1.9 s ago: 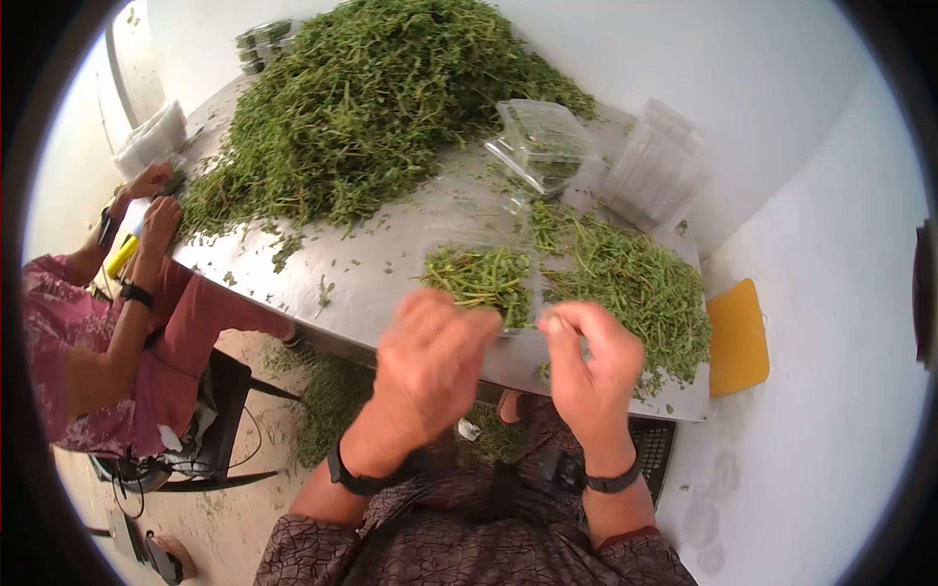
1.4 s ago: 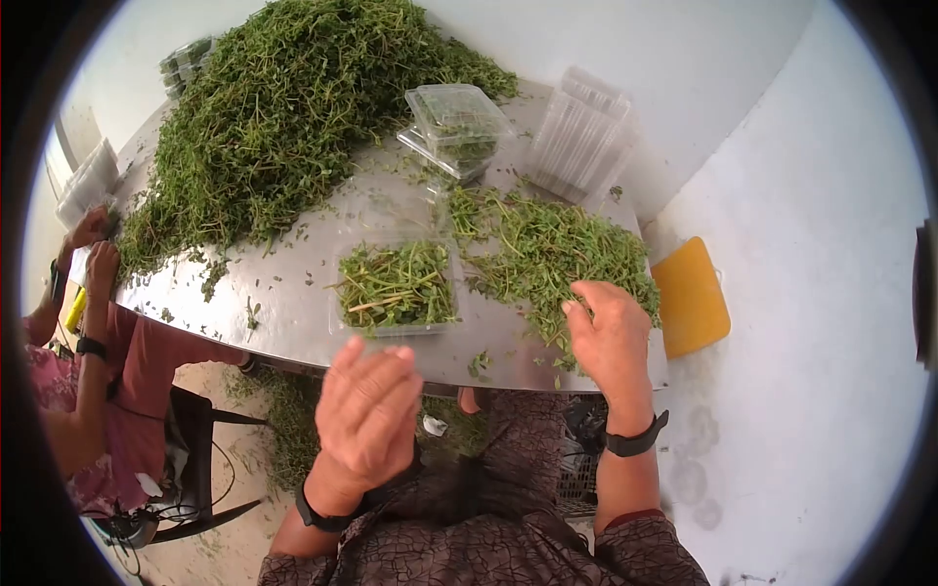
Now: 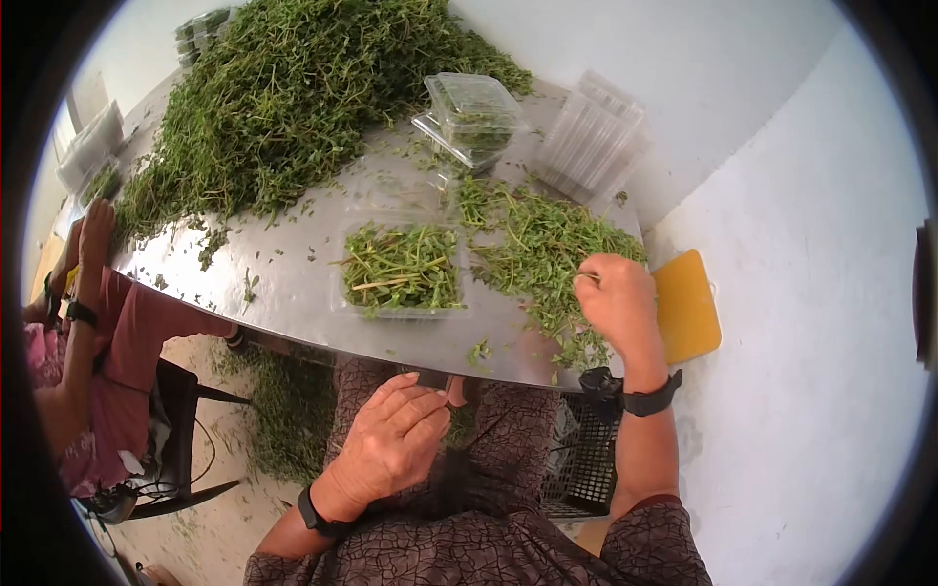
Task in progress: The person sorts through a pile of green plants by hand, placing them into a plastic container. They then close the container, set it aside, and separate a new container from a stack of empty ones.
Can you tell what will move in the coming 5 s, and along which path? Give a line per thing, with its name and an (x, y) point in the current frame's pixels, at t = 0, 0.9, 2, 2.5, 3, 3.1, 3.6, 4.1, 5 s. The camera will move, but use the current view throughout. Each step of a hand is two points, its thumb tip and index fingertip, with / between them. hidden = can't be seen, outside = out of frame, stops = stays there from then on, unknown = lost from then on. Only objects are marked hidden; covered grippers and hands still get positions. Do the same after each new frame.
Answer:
long-stemmed green sprig: (577, 277) (554, 263) (560, 233) (410, 307) (410, 307) (410, 307) (410, 307) hidden hidden
left hand: (432, 430)/(444, 416) (432, 425)/(441, 411) (339, 349)/(342, 331) (322, 324)/(318, 286) (325, 324)/(316, 284) (324, 319)/(316, 278) (332, 324)/(332, 292) (347, 342)/(350, 317) (374, 324)/(367, 294)
right hand: (582, 280)/(589, 277) (570, 285)/(577, 284) (561, 248)/(564, 248) (482, 224)/(480, 209) (462, 325)/(459, 286) (448, 327)/(442, 291) (433, 320)/(427, 300) (431, 292)/(434, 289) (419, 316)/(415, 287)

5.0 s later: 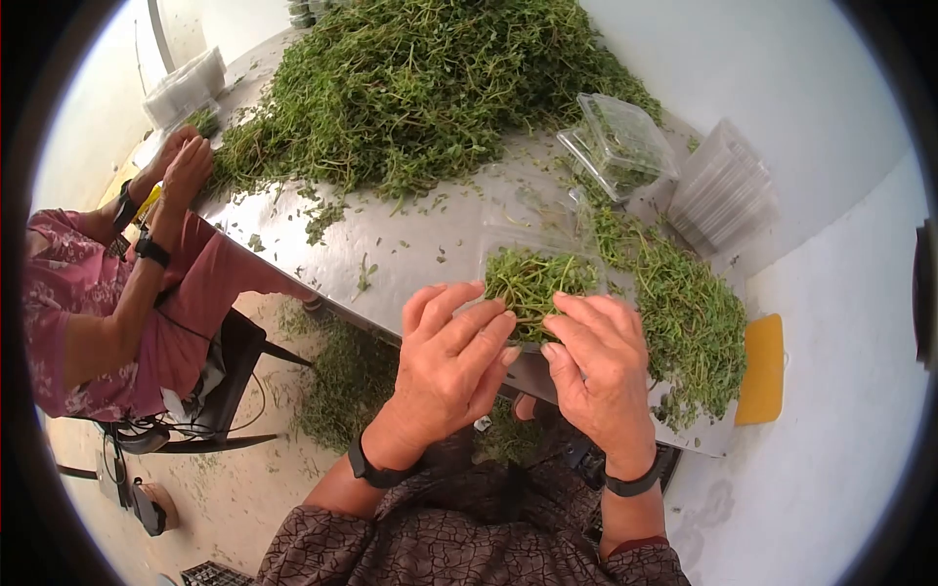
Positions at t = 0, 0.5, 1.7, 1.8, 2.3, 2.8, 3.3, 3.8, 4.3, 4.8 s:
left hand: (506, 349)/(508, 318) (526, 349)/(508, 311) (552, 356)/(562, 310) (558, 368)/(578, 322) (550, 356)/(557, 314) (563, 340)/(558, 292) (525, 348)/(537, 290) (482, 405)/(491, 391) (534, 453)/(546, 447) (551, 435)/(560, 432)
right hand: (551, 349)/(556, 321) (553, 351)/(557, 321) (620, 331)/(628, 289) (609, 349)/(617, 307) (596, 348)/(611, 310) (577, 307)/(589, 278) (634, 336)/(645, 295) (690, 352)/(696, 323) (687, 325)/(693, 336) (700, 330)/(693, 330)

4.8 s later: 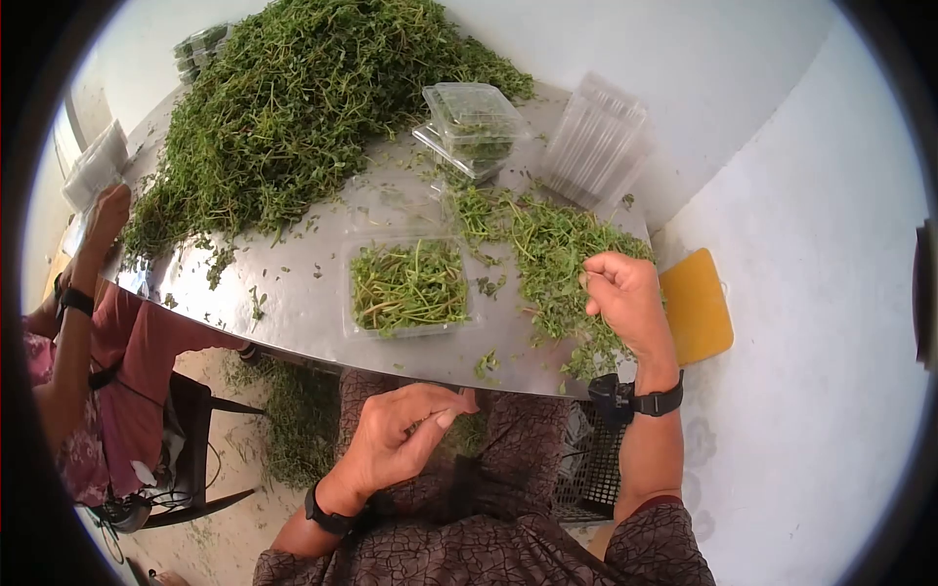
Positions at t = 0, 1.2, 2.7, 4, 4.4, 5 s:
small leafy green sprig: hidden hidden (629, 309) (481, 349) (467, 432) (472, 464)
left hand: (448, 414)/(458, 409) (430, 412)/(438, 407) (462, 408)/(473, 399) (474, 363)/(502, 369) (463, 435)/(471, 435) (464, 467)/(459, 465)
right hand: (587, 277)/(580, 279) (473, 265)/(474, 252) (625, 314)/(629, 317) (524, 393)/(528, 366) (487, 437)/(475, 416) (489, 464)/(484, 464)

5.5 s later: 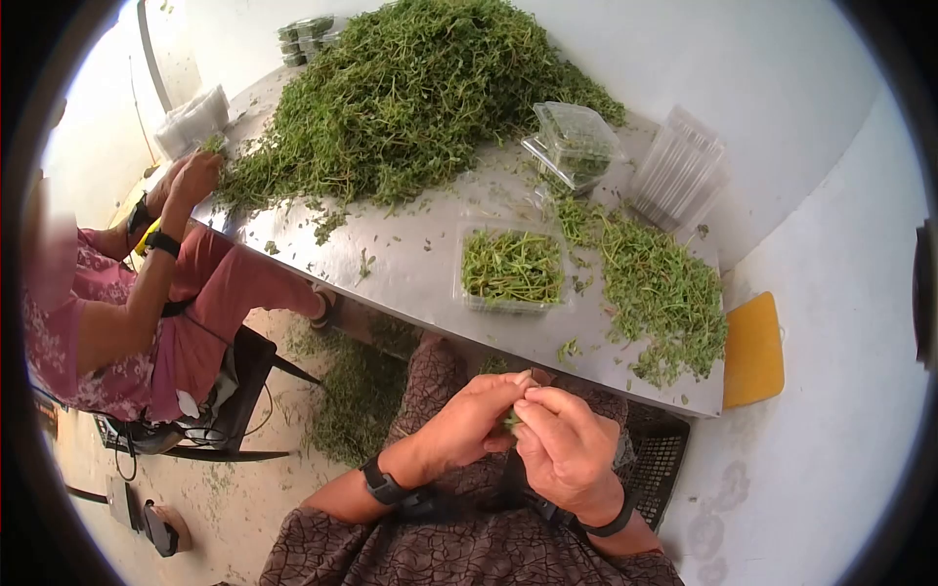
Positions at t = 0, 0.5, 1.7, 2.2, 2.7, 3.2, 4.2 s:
small leafy green sprig: (511, 419) (461, 298) hidden hidden hidden hidden hidden
left hand: (522, 373)/(538, 397) (460, 257)/(485, 286) (432, 236)/(435, 227) (518, 288)/(516, 259) (520, 283)/(507, 261) (517, 279)/(514, 246) (442, 209)/(426, 205)
right hand: (519, 425)/(522, 401) (558, 414)/(563, 401) (561, 385)/(566, 365) (566, 341)/(568, 303) (528, 297)/(534, 250) (532, 278)/(545, 239) (571, 328)/(579, 299)

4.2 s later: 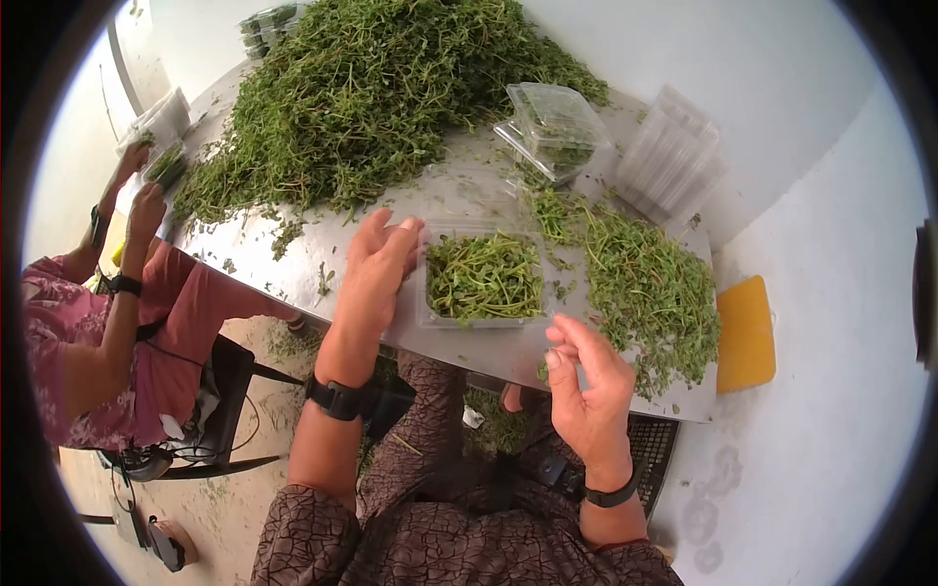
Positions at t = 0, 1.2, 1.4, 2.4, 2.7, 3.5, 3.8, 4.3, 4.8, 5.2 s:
clear plastic clamshell container of greens: (482, 275) (494, 294) (492, 301) (499, 301) (496, 303) (495, 312) (489, 325) (493, 337) (465, 438) (438, 472)
left hand: (402, 215)/(388, 207) (405, 330)/(423, 290) (411, 340)/(429, 305) (447, 356)/(430, 318) (448, 358)/(432, 320) (453, 378)/(435, 349) (456, 405)/(447, 383) (415, 290)/(415, 269) (401, 436)/(397, 425) (386, 440)/(388, 444)
right hand: (551, 351)/(560, 318) (543, 352)/(565, 297) (554, 359)/(569, 302) (545, 361)/(545, 333) (529, 366)/(532, 341) (555, 361)/(543, 366) (569, 347)/(555, 355) (569, 346)/(556, 351) (536, 416)/(533, 418) (493, 443)/(493, 443)

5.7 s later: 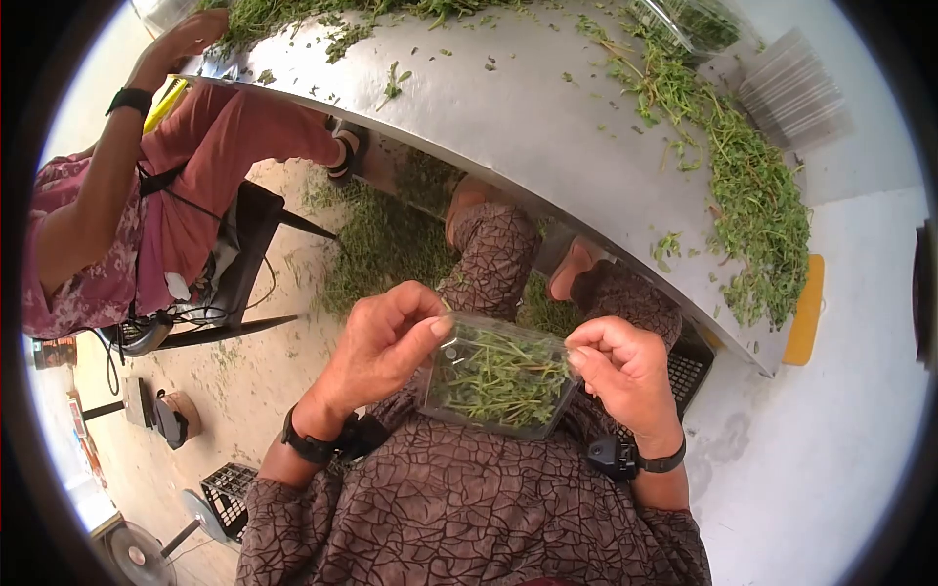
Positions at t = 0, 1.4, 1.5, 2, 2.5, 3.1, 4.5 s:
clear plastic clamshell container of greens: (498, 377) (511, 374) (515, 373) (514, 380) (514, 385) (520, 385) (560, 353)
left hand: (446, 319)/(437, 326) (456, 327)/(449, 329) (455, 329)/(452, 328) (452, 331)/(462, 331) (449, 331)/(461, 330) (467, 336)/(472, 334) (426, 250)/(463, 250)
right hand: (568, 354)/(569, 349) (578, 368)/(577, 364) (582, 369)/(581, 357) (587, 371)/(581, 362) (584, 373)/(579, 367) (584, 369)/(582, 368) (672, 350)/(653, 340)

